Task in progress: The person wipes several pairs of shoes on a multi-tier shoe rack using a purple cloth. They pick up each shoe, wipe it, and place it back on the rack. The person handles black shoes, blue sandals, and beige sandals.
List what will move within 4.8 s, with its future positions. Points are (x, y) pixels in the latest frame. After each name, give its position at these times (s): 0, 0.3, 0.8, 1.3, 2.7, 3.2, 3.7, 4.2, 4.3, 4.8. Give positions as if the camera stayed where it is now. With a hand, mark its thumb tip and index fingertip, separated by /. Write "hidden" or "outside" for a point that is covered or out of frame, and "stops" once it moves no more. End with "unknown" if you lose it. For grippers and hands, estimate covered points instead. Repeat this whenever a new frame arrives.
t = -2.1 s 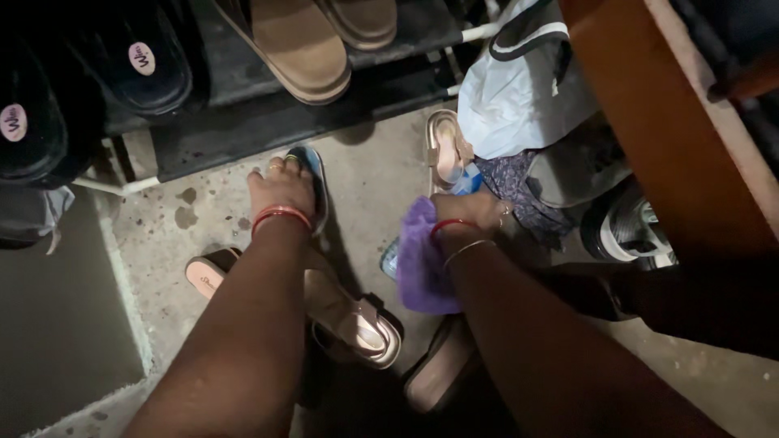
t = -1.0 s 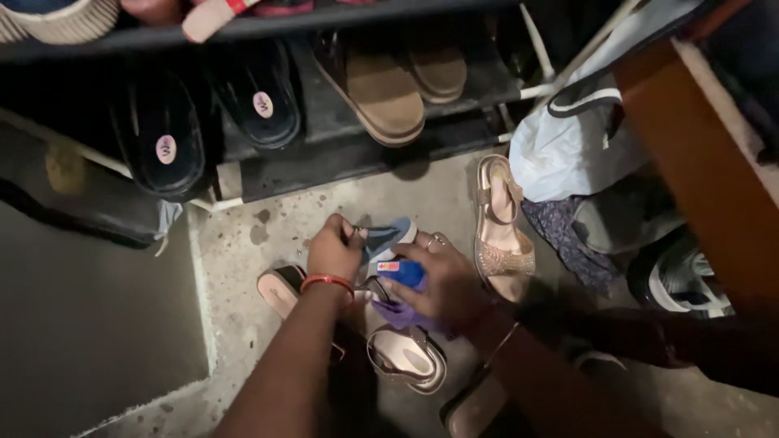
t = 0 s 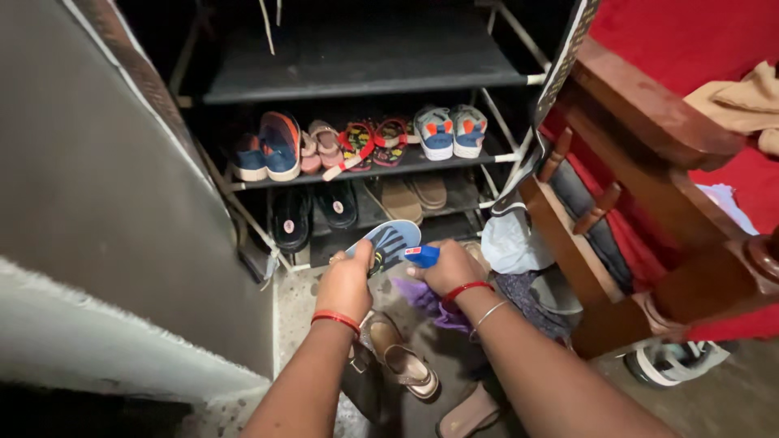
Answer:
small blue sneaker with green stripes: (387, 245) (376, 267) (373, 252) (376, 252) (384, 260) (387, 259) (398, 252) (394, 220) (377, 257) (389, 245)
purple cloth: (432, 304) (421, 336) (424, 358) (435, 364) (435, 235) (431, 227) (449, 219) (376, 246) (391, 226) (433, 218)
spray bottle with blue nozzle: (422, 258) (413, 279) (384, 347) (378, 342) (399, 419) stops
left hand: (356, 281)/(365, 256) (374, 284)/(361, 248) (358, 277)/(350, 262) (351, 290)/(364, 279) (379, 293)/(363, 260) (387, 280)/(375, 243) (389, 285)/(382, 236) (367, 258)/(363, 230) (369, 272)/(372, 235) (376, 256)/(361, 224)
right hand: (409, 273)/(420, 257) (388, 253)/(391, 257) (388, 295)/(394, 288) (398, 299)/(406, 290) (451, 193)/(463, 202) (429, 250)/(407, 235) (454, 239)/(436, 216) (381, 281)/(350, 244) (415, 247)/(396, 216) (448, 234)/(423, 202)

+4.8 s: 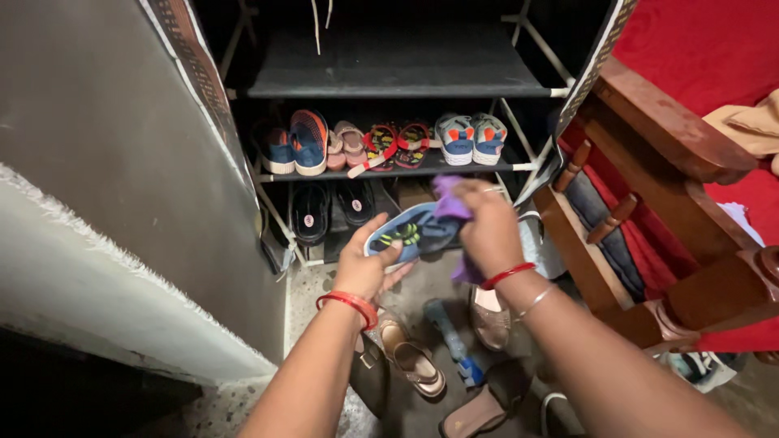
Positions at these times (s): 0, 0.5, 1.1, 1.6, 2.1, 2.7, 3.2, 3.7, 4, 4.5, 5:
small blue sneaker with green stripes: (413, 234) (419, 205) (388, 237) (417, 216) (416, 260) (410, 260) (395, 243) (327, 209) (351, 193) (298, 16) outside
purple cloth: (455, 209) (391, 237) (418, 206) (439, 253) (408, 207) (417, 206) (408, 213) (363, 223) (405, 199) outside outside
left hand: (401, 243)/(387, 213) (371, 229)/(381, 222) (367, 232)/(377, 229) (378, 218)/(386, 207) (395, 221)/(427, 230) (394, 222)/(405, 210) (373, 207)/(399, 203) (326, 197)/(347, 198) (310, 169)/(344, 163) outside outside
right hand: (469, 225)/(447, 194) (421, 256)/(385, 226) (441, 235)/(424, 197) (458, 197)/(455, 181) (446, 227)/(411, 200) (433, 217)/(410, 192) (418, 251)/(401, 232) (409, 275)/(373, 246) (421, 208)/(400, 170) (340, 87)/outside outside

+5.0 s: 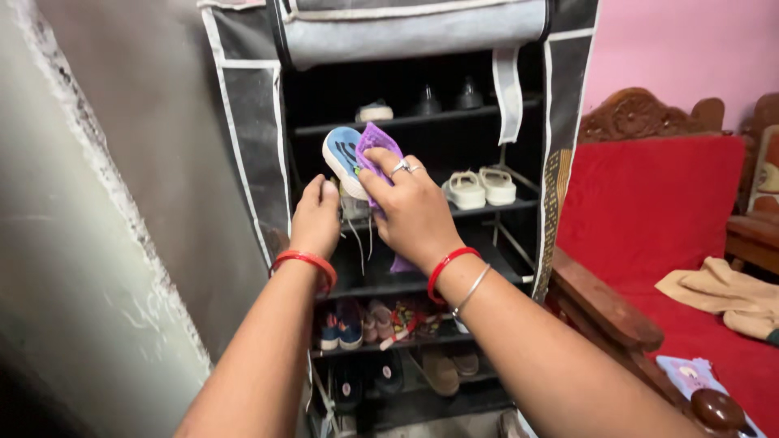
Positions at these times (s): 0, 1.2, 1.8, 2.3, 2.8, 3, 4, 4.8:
small blue sneaker with green stripes: (347, 161) hidden (323, 94) (323, 94) hidden hidden hidden hidden
purple cloth: (380, 156) (348, 60) (362, 96) (404, 181) (470, 390) outside outside outside
left hand: (333, 181)/(331, 178) (335, 142)/(306, 94) (321, 135)/(299, 84) (372, 234)/(362, 172) (450, 362)/(434, 319) (470, 430)/(451, 394) outside outside
right hand: (378, 207)/(361, 173) (321, 94)/(318, 75) (340, 137)/(338, 120) (407, 216)/(394, 192) (456, 359)/(449, 337) (470, 415)/(466, 395) outside outside

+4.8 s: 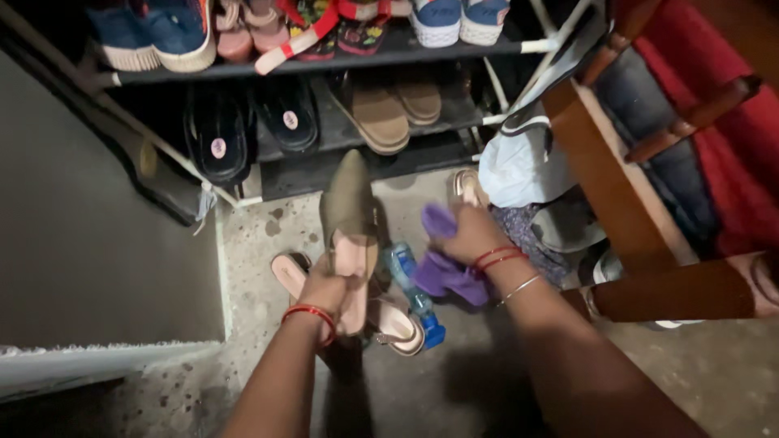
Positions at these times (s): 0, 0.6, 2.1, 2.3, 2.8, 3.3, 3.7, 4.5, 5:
purple cloth: (447, 263) (469, 282) (370, 326) (385, 309) (400, 348) (411, 291) (424, 283) (378, 120) (399, 93)
spray bottle with blue nozzle: (413, 291) (409, 269) (117, 429) (235, 348) hidden (303, 226) (355, 312) hidden hidden
olive pointed-toe mule: (351, 237) (361, 236) (267, 155) (277, 164) (243, 144) (322, 173) (317, 191) (344, 207) (360, 201)
left hand: (366, 276)/(355, 253) (369, 266)/(363, 250) (278, 213)/(260, 177) (284, 220)/(265, 186) (266, 185)/(256, 165) (307, 218)/(287, 180) (319, 222)/(299, 188) (334, 248)/(317, 197) (340, 249)/(326, 194)
right hand: (426, 245)/(435, 221) (427, 314)/(419, 309) (297, 261)/(289, 228) (329, 227)/(323, 200) (324, 322)/(306, 292) (370, 207)/(368, 180) (381, 230)/(386, 191) (409, 139)/(368, 58) (413, 111)/(369, 53)

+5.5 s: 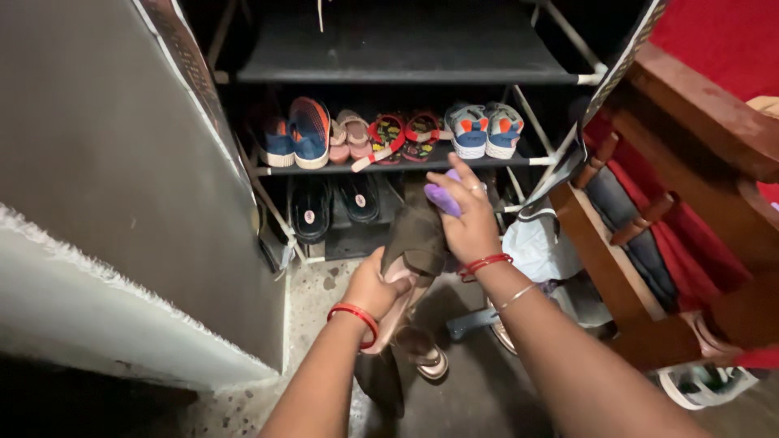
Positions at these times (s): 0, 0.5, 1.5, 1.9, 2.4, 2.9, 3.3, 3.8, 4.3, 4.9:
purple cloth: (442, 198) (435, 223) (411, 249) (416, 214) (401, 255) (383, 280) (424, 209) (454, 199) (489, 253) (478, 361)
olive pointed-toe mule: (410, 255) (405, 247) (374, 233) (395, 265) (363, 222) (322, 214) (397, 257) (420, 274) (413, 287) (425, 300)
left hand: (412, 281)/(400, 248) (409, 275)/(400, 246) (386, 252)/(364, 232) (396, 294)/(381, 247) (340, 214)/(384, 220) (295, 217)/(344, 205) (359, 231)/(411, 250) (406, 253)/(406, 266) (402, 262)/(396, 273) (425, 298)/(412, 314)
right hand: (432, 197)/(428, 172) (446, 185)/(462, 146) (408, 231)/(404, 241) (388, 224)/(389, 196) (381, 278)/(367, 251) (396, 311)/(367, 284) (431, 232)/(421, 201) (451, 214)/(438, 195) (485, 231)/(487, 221) (440, 327)/(445, 303)

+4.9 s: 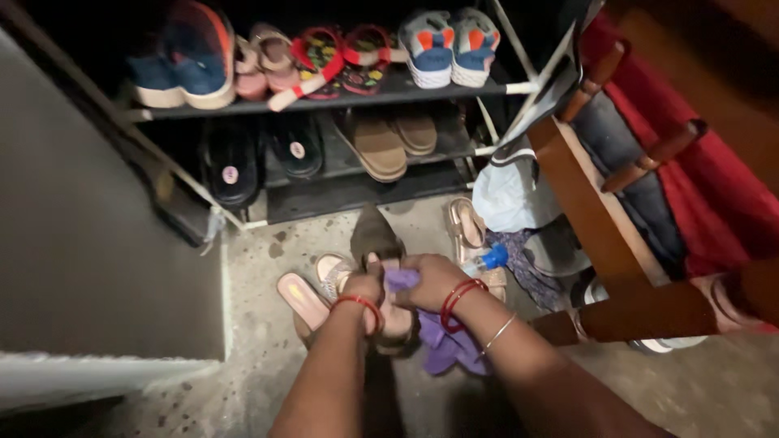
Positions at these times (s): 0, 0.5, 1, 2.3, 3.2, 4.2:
purple cloth: (442, 335) (434, 271) (425, 222) (425, 245) (406, 228) (417, 219)
olive pointed-toe mule: (380, 262) (410, 211) (419, 191) (419, 186) (406, 187) (416, 176)
left hand: (381, 257)/(368, 275) (398, 226)/(401, 222) (412, 243)/(403, 226) (371, 262)/(363, 239) (365, 247)/(356, 208) (358, 246)/(351, 212)
right hand: (395, 299)/(402, 267) (409, 254)/(426, 231) (416, 218)/(430, 214) (410, 228)/(423, 194) (398, 222)/(401, 206) (405, 203)/(407, 183)

